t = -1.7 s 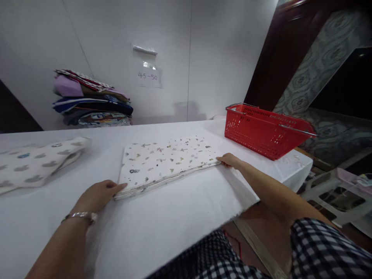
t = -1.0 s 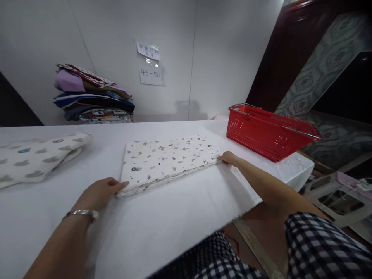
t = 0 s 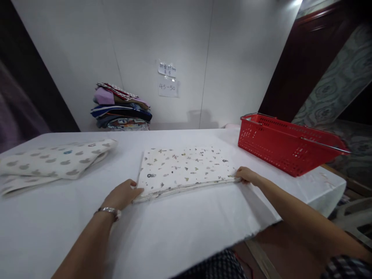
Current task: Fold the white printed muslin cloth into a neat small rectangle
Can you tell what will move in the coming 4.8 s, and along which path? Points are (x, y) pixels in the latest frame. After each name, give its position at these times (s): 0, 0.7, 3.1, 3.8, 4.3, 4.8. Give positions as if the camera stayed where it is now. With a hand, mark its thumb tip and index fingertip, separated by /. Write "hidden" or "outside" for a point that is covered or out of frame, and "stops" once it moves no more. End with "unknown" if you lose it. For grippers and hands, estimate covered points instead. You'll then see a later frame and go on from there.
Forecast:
white printed muslin cloth: (188, 168) (187, 167) (176, 178) (179, 175) (183, 165) (186, 165)
left hand: (143, 187)/(137, 187) (141, 189)/(137, 187) (139, 196)/(139, 190) (138, 197)/(139, 191) (139, 195)/(138, 190) (139, 194)/(138, 189)
right hand: (235, 176)/(237, 175) (219, 168)/(219, 160) unknown

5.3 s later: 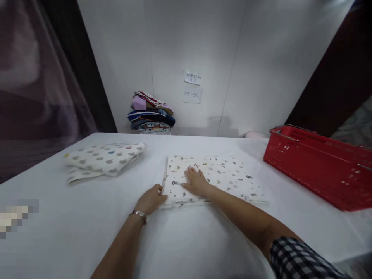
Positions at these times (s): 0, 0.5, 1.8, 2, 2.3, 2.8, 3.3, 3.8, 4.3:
left hand: (166, 195)/(163, 193) (183, 181)/(179, 171) (186, 164)/(178, 159) (187, 165)/(179, 159) (187, 163)/(180, 158) (201, 198)/(200, 195) (201, 201)/(201, 199) (205, 198)/(204, 199) (199, 200)/(204, 200)
right hand: (179, 183)/(183, 170) (191, 177)/(192, 167) (218, 160)/(220, 155) unknown

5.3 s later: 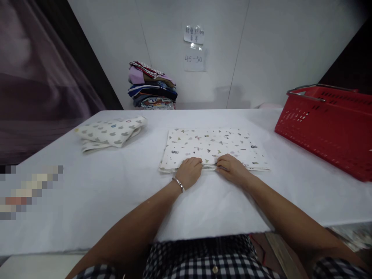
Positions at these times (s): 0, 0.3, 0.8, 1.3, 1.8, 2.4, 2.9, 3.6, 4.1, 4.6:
left hand: (201, 168)/(202, 169) (201, 169)/(201, 170) (199, 167)/(200, 170) (201, 169)/(202, 171) (200, 169)/(200, 171) (202, 169)/(201, 170) (203, 169)/(202, 169) (203, 169)/(202, 170) (193, 172)/(193, 171) (162, 170)/(166, 167)
right hand: (217, 170)/(215, 169) (218, 167)/(216, 170) (218, 167)/(215, 168) (218, 167)/(217, 171) (218, 168)/(215, 168) (219, 170)/(214, 168) (219, 166)/(214, 167) (218, 169)/(214, 168) (218, 171)/(214, 170) (192, 171)/(191, 173)

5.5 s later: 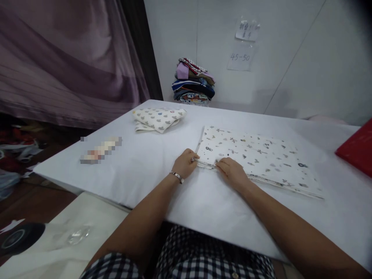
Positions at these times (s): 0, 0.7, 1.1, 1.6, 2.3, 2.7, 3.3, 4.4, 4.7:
white printed muslin cloth: (251, 155) (251, 156) (251, 156) (246, 150) stops
left hand: (194, 162)/(199, 160) (192, 161)/(199, 158) (191, 162)/(198, 159) (206, 165)/(209, 166) (229, 173)/(230, 168) (234, 170)/(235, 168) stops
right hand: (217, 167)/(215, 168) (216, 169)/(215, 169) (216, 169)/(215, 168) (219, 170)/(216, 167) (329, 199)/(318, 189) (326, 188)/(314, 182) (326, 197)/(312, 186) (317, 192)/(310, 192) (319, 190)/(312, 192)

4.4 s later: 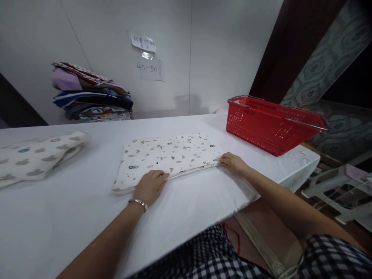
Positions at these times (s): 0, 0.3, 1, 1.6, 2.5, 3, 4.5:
left hand: (165, 180)/(169, 176) (165, 180)/(169, 176) (165, 180)/(169, 176) (180, 174)/(180, 173) (202, 166)/(199, 168) (201, 166)/(199, 168) (202, 169)/(201, 169)

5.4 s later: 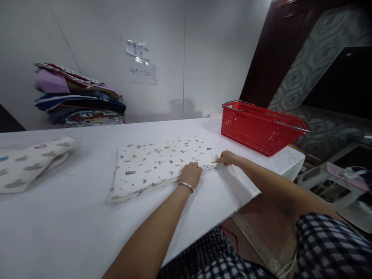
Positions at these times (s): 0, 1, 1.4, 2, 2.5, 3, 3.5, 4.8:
white printed muslin cloth: (167, 160) (168, 160) (170, 161) (176, 163) (175, 165) (177, 165) (176, 165) (172, 158)
left hand: (199, 171)/(199, 173) (195, 173)/(198, 172) (188, 175)/(193, 171) (191, 182)/(192, 180) (163, 196)/(168, 191) (120, 197)/(113, 205) (116, 201)/(112, 205) (110, 204)/(109, 197)
right hand: (216, 162)/(220, 163) (217, 162)/(220, 163) (218, 160)/(220, 159) (219, 166)/(218, 157) (206, 181)/(202, 168) (169, 198)/(160, 185) (156, 206)/(147, 192) (129, 165)/(131, 157)

